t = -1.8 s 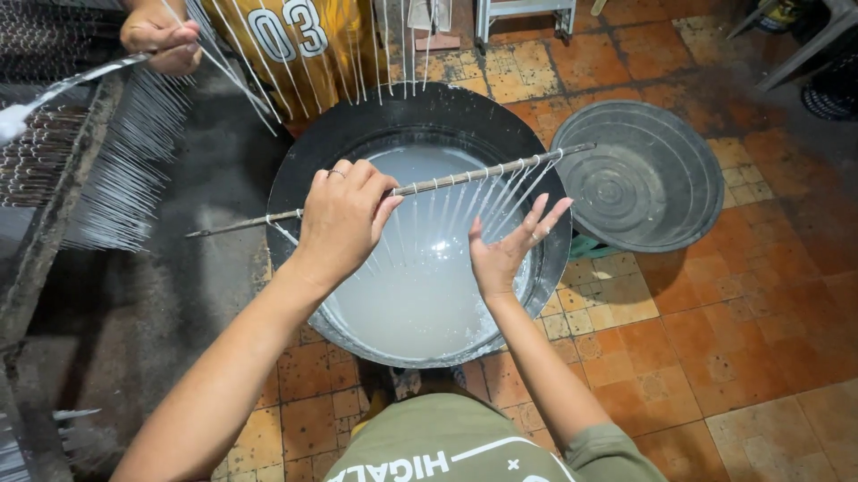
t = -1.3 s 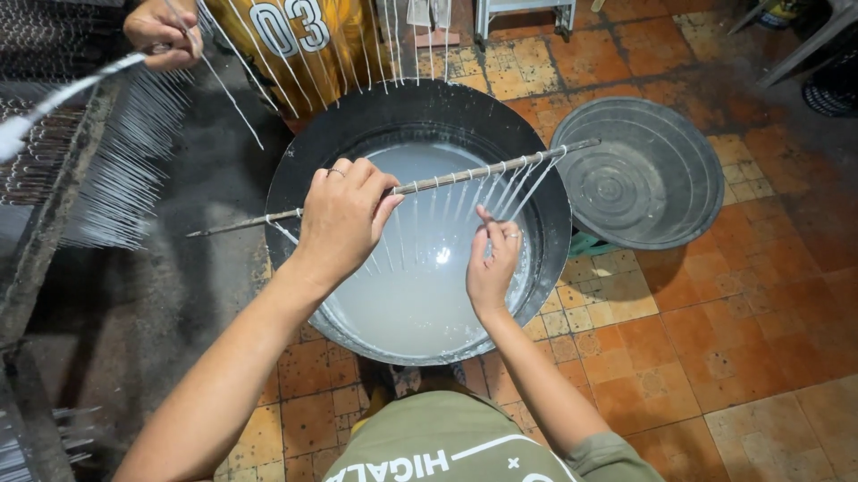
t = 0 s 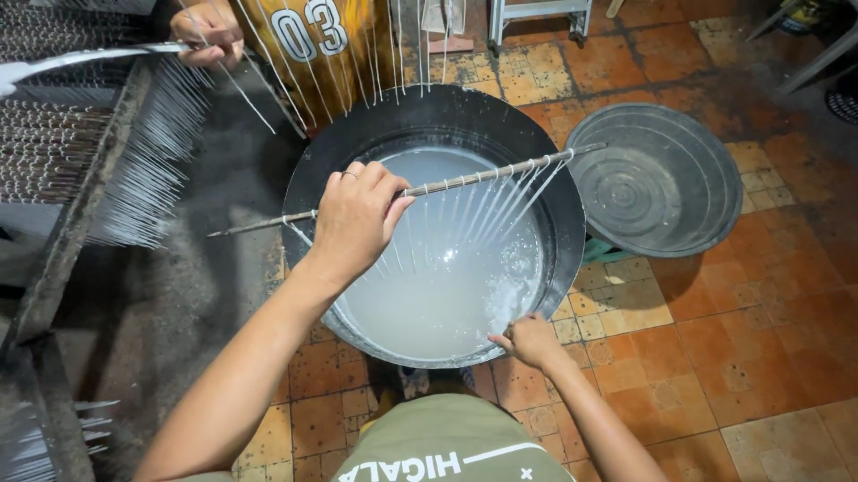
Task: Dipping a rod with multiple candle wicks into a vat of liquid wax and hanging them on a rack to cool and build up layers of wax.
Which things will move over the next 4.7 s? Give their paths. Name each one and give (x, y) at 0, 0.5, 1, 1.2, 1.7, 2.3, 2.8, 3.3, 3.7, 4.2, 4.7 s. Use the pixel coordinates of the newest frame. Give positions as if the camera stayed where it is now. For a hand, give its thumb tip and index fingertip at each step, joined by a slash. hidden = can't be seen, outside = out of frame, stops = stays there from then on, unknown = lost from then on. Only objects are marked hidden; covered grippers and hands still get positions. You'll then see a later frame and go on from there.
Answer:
wooden rod with hanging candle wicks: (413, 191) (410, 198) (417, 208) (423, 208) (423, 209) (423, 215) (421, 211) (418, 210) (421, 215) (423, 213) (432, 202)
left hand: (411, 198)/(403, 192) (408, 205)/(401, 198) (417, 215)/(409, 206) (421, 217)/(413, 208) (423, 217)/(413, 209) (417, 225)/(408, 215) (415, 221)/(407, 213) (417, 218)/(407, 210) (418, 225)/(408, 216) (424, 221)/(413, 210) (383, 212)/(368, 206)
right hand: (489, 338)/(512, 349) (564, 221)/(557, 198) (552, 208)/(539, 180) (564, 205)/(566, 185) (546, 254)/(551, 243) (528, 214)/(515, 190) (577, 223)/(583, 236) (617, 201)/(624, 205) (596, 165)/(580, 152) (508, 206)/(503, 177) (530, 189)/(520, 178)

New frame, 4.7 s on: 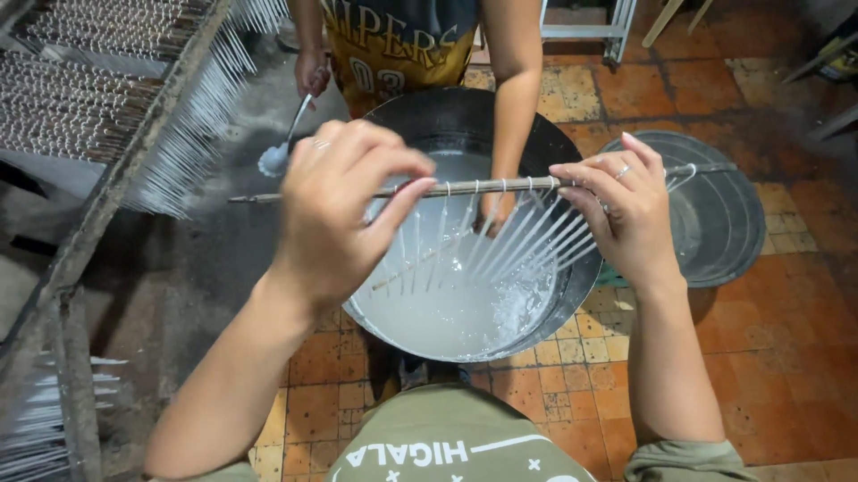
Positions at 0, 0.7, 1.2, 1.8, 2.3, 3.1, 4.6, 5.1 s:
wooden rod with hanging candle wicks: (469, 187) (491, 199) (493, 204) (485, 202) (482, 205) (465, 224) (465, 193) (429, 145)
left hand: (435, 180)/(423, 172) (408, 333)/(402, 334) (412, 330)/(403, 332) (407, 208)/(418, 182) (403, 209)/(403, 197) (440, 213)/(433, 224) (459, 202)/(451, 199) (423, 154)/(418, 147)
right hand: (565, 185)/(558, 172) (572, 209)/(565, 192) (564, 215)/(561, 199) (550, 210)/(546, 193) (547, 212)/(543, 195) (518, 229)/(517, 217) (510, 197)/(508, 184) (523, 286)/(528, 285)

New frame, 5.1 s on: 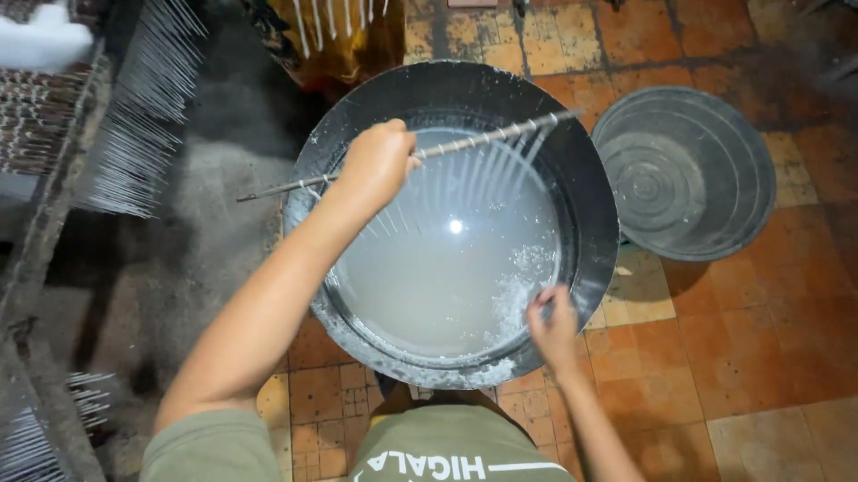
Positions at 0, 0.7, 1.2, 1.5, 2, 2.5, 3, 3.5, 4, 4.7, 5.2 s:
wooden rod with hanging candle wicks: (418, 155) (416, 223) (416, 213) (413, 195) (423, 181) (445, 194) (444, 224) (446, 233) (450, 237) (456, 235) (457, 239)
left hand: (411, 166)/(405, 158) (413, 226)/(409, 229) (414, 218)/(408, 221) (411, 204)/(402, 200) (422, 192)/(410, 184) (443, 207)/(428, 199) (443, 237)/(428, 228) (443, 247)/(429, 235) (448, 252)/(439, 241) stops
right hand: (530, 303)/(536, 303) (518, 320)/(525, 339) (522, 327)/(531, 343) (521, 331)/(530, 350) (518, 331)/(528, 352) (502, 335)/(519, 350) (618, 293)/(619, 280) (653, 279)/(661, 263) (552, 345)/(544, 320) (564, 340)/(567, 305) (567, 337)/(578, 296)

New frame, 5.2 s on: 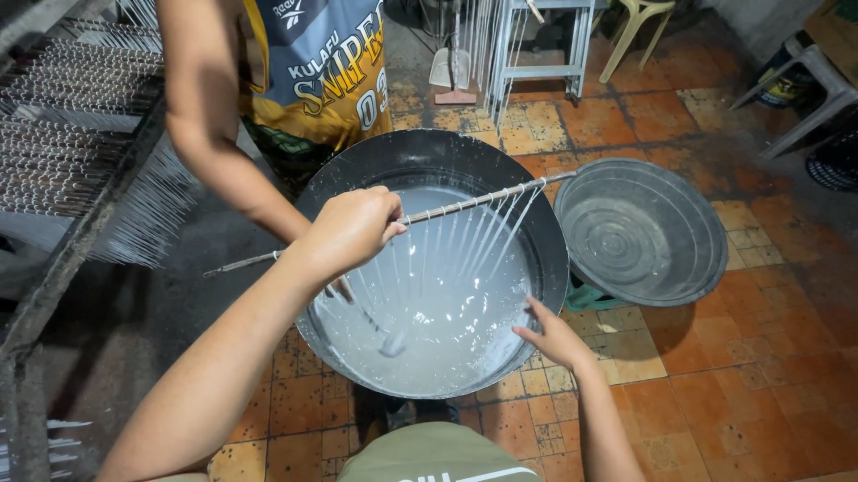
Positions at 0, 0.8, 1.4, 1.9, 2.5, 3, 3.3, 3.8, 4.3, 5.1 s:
wooden rod with hanging candle wicks: (404, 221) (405, 226) (401, 225) (398, 225) (395, 222) (404, 225) (413, 224) (414, 225) (415, 227) (429, 230)
left hand: (400, 231)/(392, 224) (400, 235)/(392, 231) (396, 234)/(388, 227) (392, 234)/(386, 227) (391, 231)/(385, 225) (400, 234)/(391, 227) (409, 234)/(400, 228) (410, 232)/(403, 226) (407, 236)/(399, 228) (426, 240)/(417, 233)
right hand: (514, 331)/(525, 299) (641, 322)/(681, 332) (619, 330)/(650, 313) (533, 313)/(531, 292) (528, 210)/(524, 188) (481, 222)/(473, 202) (495, 221)/(483, 205) (523, 218)/(518, 189) (550, 218)/(543, 204) (548, 225)/(548, 210)

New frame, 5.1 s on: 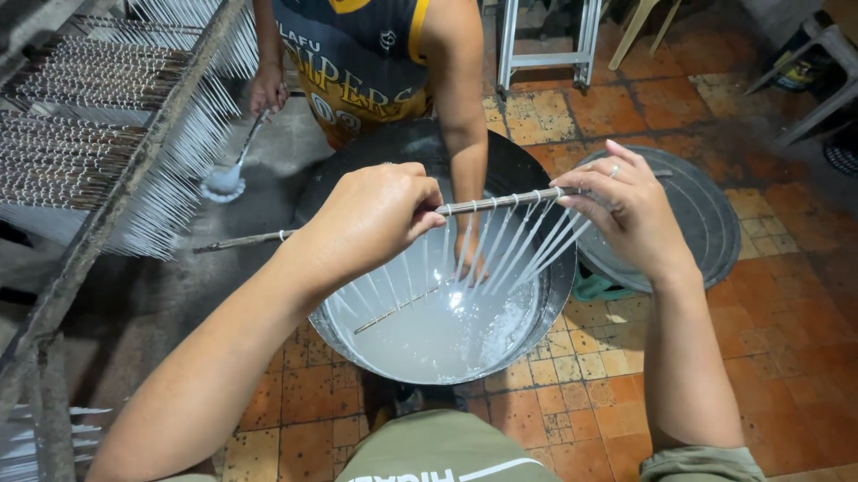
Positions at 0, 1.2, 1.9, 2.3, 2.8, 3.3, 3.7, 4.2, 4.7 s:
wooden rod with hanging candle wicks: (440, 209) (455, 203) (468, 192) (469, 193) (468, 197) (456, 202) (424, 181) (398, 187) (398, 236)
left hand: (437, 218)/(428, 211) (387, 353)/(401, 367) (427, 319)/(439, 313) (409, 264)/(406, 265) (401, 209)/(396, 196) (455, 215)/(451, 200) (420, 190)/(416, 182) (397, 192)/(395, 188) (401, 240)/(399, 235)
right hand: (559, 202)/(559, 188) (595, 205)/(595, 190) (578, 204)/(579, 189) (573, 202)/(573, 191) (569, 206)/(571, 192) (553, 206)/(557, 194) (516, 236)/(517, 225) (476, 316)/(477, 306) (480, 321)/(479, 313)

